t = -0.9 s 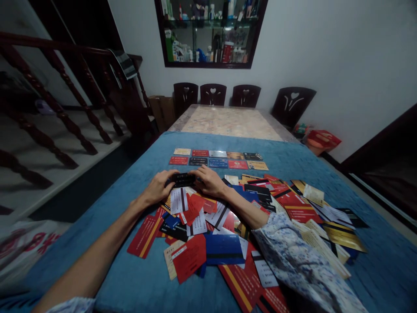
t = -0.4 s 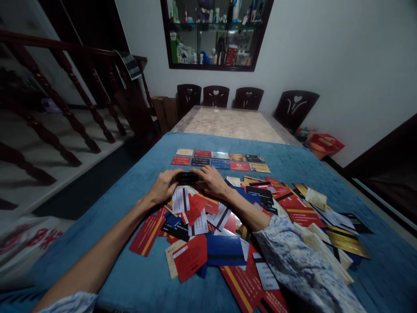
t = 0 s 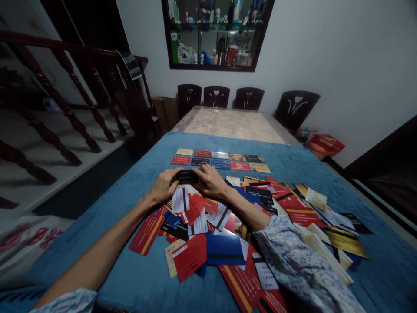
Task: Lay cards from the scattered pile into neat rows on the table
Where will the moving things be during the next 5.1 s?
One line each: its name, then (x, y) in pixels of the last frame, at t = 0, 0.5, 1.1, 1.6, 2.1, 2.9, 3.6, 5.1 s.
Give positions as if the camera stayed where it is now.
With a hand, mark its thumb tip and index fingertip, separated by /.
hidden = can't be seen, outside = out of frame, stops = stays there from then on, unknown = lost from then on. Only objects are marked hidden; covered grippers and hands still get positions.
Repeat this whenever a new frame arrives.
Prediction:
black card with white text: (187, 177) (189, 175) (193, 172) (198, 163) stops
left hand: (177, 181)/(184, 171) (180, 182)/(185, 169) (183, 178)/(189, 167) (189, 168)/(194, 160) (192, 166)/(196, 160) (192, 166)/(196, 161) (192, 166)/(197, 160) (176, 184)/(176, 186)
right hand: (194, 184)/(190, 169) (199, 183)/(195, 168) (200, 179)/(198, 164) (207, 170)/(204, 160) (207, 167)/(206, 160) (209, 167)/(208, 162) (209, 166)/(207, 162) (192, 191)/(180, 192)

